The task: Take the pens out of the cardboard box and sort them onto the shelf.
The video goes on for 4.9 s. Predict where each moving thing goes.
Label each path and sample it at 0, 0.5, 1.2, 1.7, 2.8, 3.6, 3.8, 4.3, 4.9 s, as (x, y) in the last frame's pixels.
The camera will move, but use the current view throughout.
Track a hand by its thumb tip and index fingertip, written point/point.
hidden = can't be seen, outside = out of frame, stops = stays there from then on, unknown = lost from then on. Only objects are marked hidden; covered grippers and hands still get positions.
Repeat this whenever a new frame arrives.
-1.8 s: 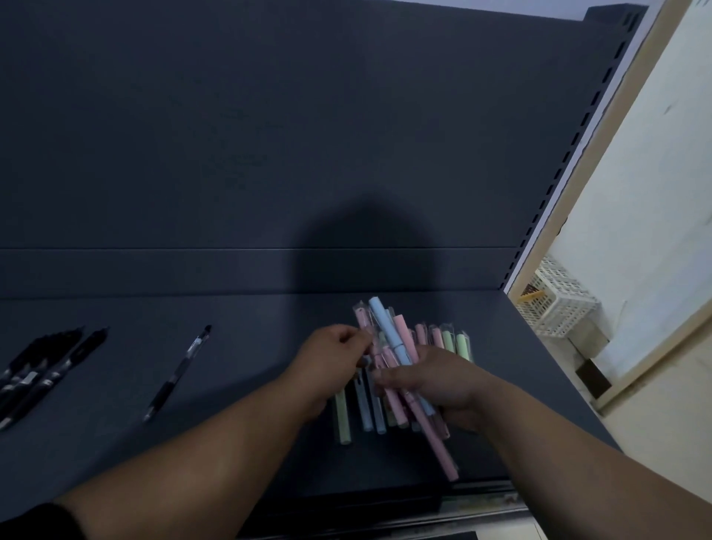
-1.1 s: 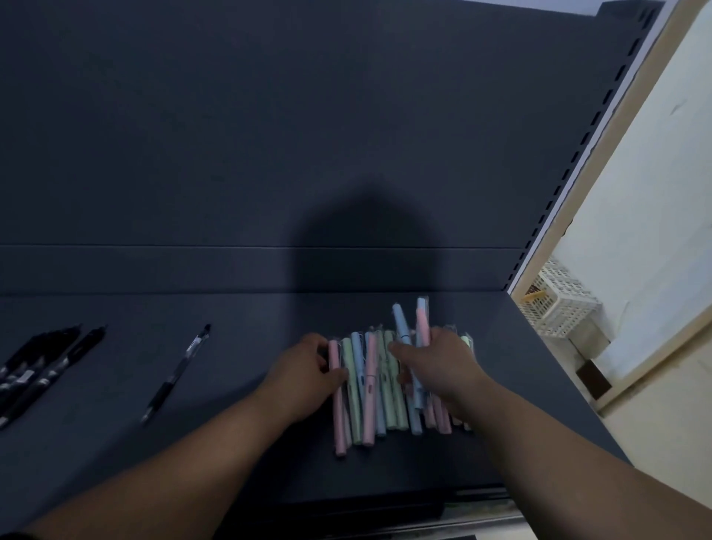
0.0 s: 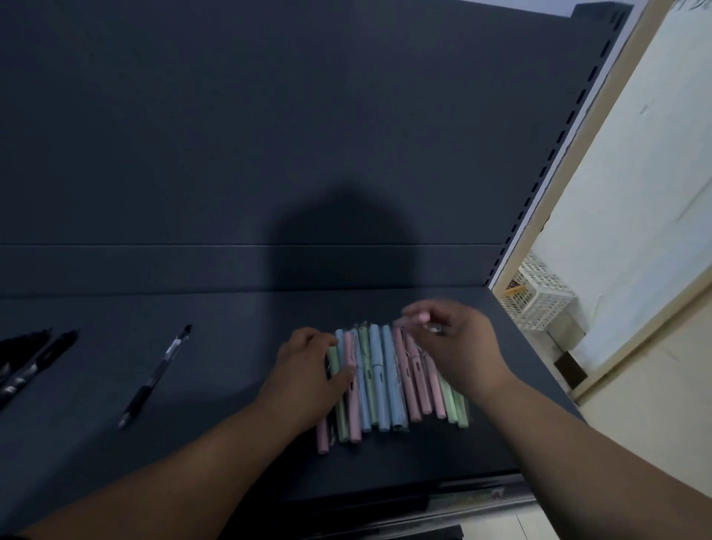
light blue pen: (392, 374) (392, 374) (375, 329) (404, 364) (390, 358) stops
left hand: (353, 360)/(337, 329) (382, 379)/(390, 350) (373, 298)/(368, 285) (394, 401)/(381, 325) (175, 506)/(142, 452) unknown
right hand: (407, 322)/(402, 313) (397, 375)/(403, 382) (394, 362)/(405, 368) (396, 343)/(401, 304) (240, 470)/(237, 435) unknown

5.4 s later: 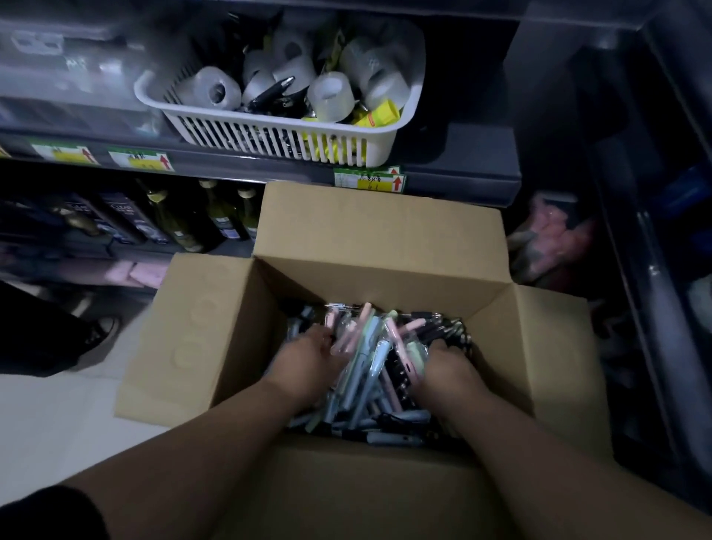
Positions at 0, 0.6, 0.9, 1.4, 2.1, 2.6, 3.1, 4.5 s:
small bunch of pastel pens: (346, 343) (345, 348) (345, 342) (372, 306) hidden hidden hidden hidden
bunch of pink and green pens: (409, 356) (399, 360) (399, 362) (485, 363) hidden hidden hidden hidden
left hand: (352, 345)/(332, 332) (350, 371)/(333, 361) (350, 362)/(331, 358) (374, 336)/(365, 329) unknown
right hand: (409, 383)/(433, 354) (396, 377)/(412, 370) (402, 372)/(409, 373) (479, 328)/(467, 333) unknown

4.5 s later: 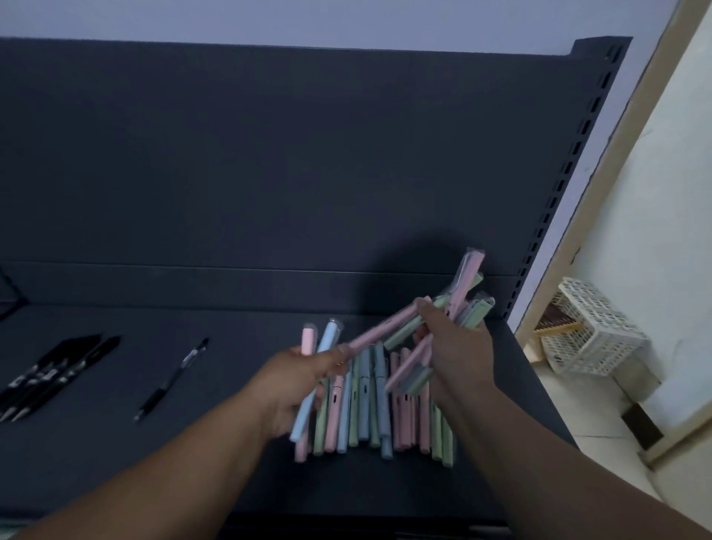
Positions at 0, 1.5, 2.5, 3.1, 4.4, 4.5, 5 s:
small bunch of pastel pens: (313, 376) (279, 375) (283, 383) stops
bunch of pink and green pens: (443, 328) (363, 386) (358, 388) (373, 398) (383, 387) (384, 388) (376, 384)
left hand: (352, 342)/(343, 360) (298, 345)/(299, 344) (327, 342)/(334, 337) (335, 358)/(340, 344) (390, 451)/(384, 354) (393, 453)/(387, 356) (393, 442)/(374, 359)
right hand: (421, 300)/(429, 307) (343, 362)/(358, 369) (337, 364)/(347, 368) (360, 362)/(365, 364) (394, 365)/(403, 348) (397, 371)/(399, 360) (383, 383)/(391, 345)

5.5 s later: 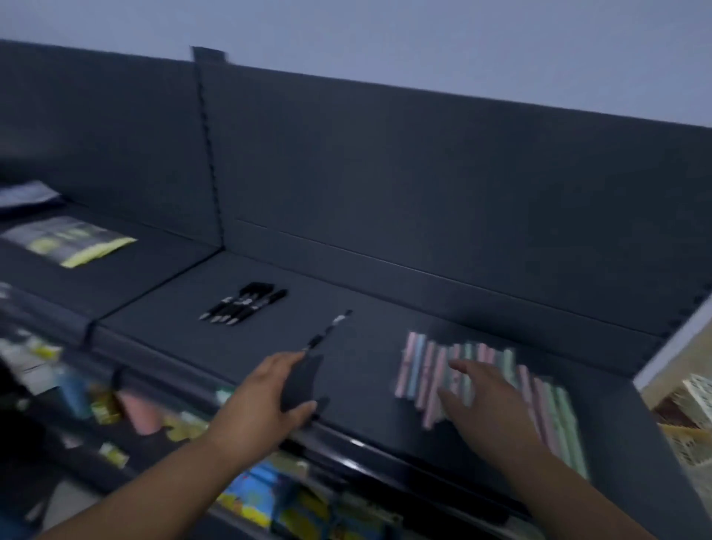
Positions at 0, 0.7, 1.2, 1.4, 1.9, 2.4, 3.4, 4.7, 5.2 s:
left hand: (315, 401)/(304, 349) outside outside outside outside outside outside outside outside
right hand: (439, 389)/(445, 360) outside outside outside outside outside outside outside outside

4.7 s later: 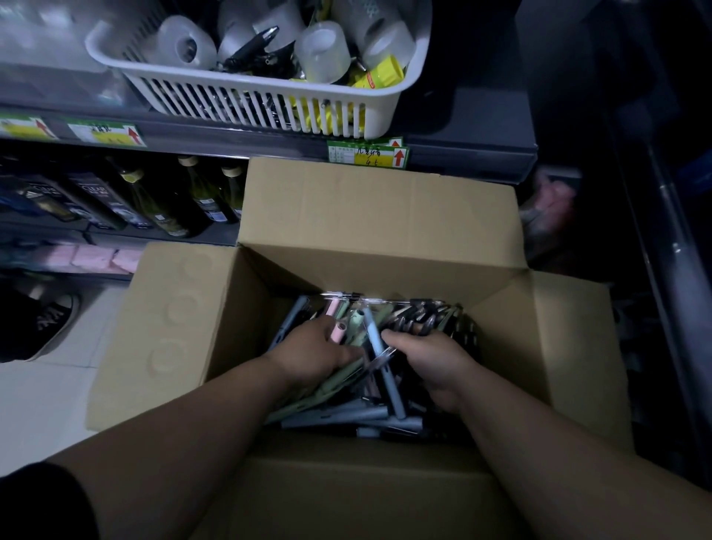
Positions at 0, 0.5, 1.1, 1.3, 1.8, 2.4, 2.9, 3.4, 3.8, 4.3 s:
bunch of pink, blue and green pens: (345, 351) (342, 346) (349, 343) (353, 368) (365, 330) (551, 395) hidden hidden hidden hidden
bunch of black pens: (414, 340) (398, 348) (418, 332) (402, 340) (426, 321) (654, 512) hidden hidden hidden hidden
left hand: (365, 348)/(351, 338) (360, 352)/(352, 342) (364, 358)/(367, 334) (357, 401)/(350, 390) (374, 334)/(366, 339) (628, 429)/(597, 429) unknown
right hand: (378, 333)/(376, 342) (373, 333)/(384, 330) (403, 312)/(398, 309) (379, 325)/(377, 326) (421, 290)/(417, 286) outside unknown

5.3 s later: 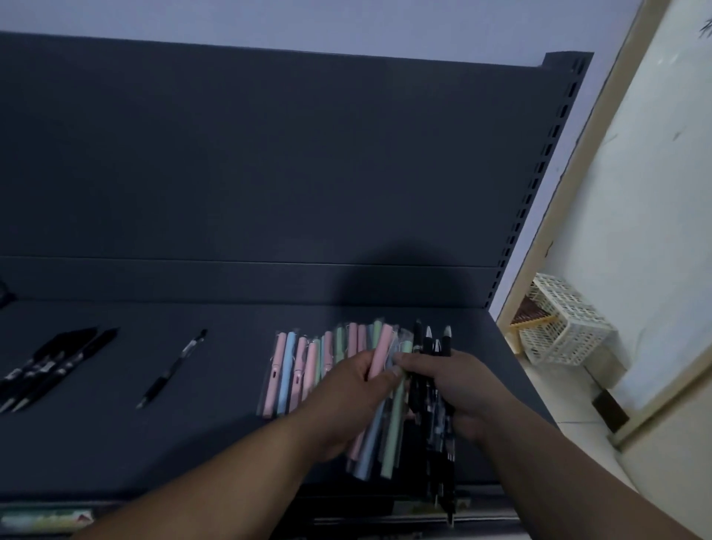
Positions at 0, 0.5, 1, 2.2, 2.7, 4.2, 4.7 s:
bunch of pink, blue and green pens: (382, 399) (331, 366) (333, 371) (325, 371) stops
bunch of black pens: (434, 412) (390, 375) (391, 376) (167, 387) outside (98, 357) (42, 365)
left hand: (402, 362)/(409, 357) (323, 355)/(323, 321) (325, 349)/(303, 316) (128, 392)/(181, 406) outside/(17, 457) (114, 357)/(120, 359) (34, 368)/(62, 369)
right hand: (390, 360)/(393, 364) (353, 336)/(367, 336) (359, 330)/(369, 332) (142, 361)/(138, 360) outside (186, 374)/(171, 372) (71, 341)/(65, 345)

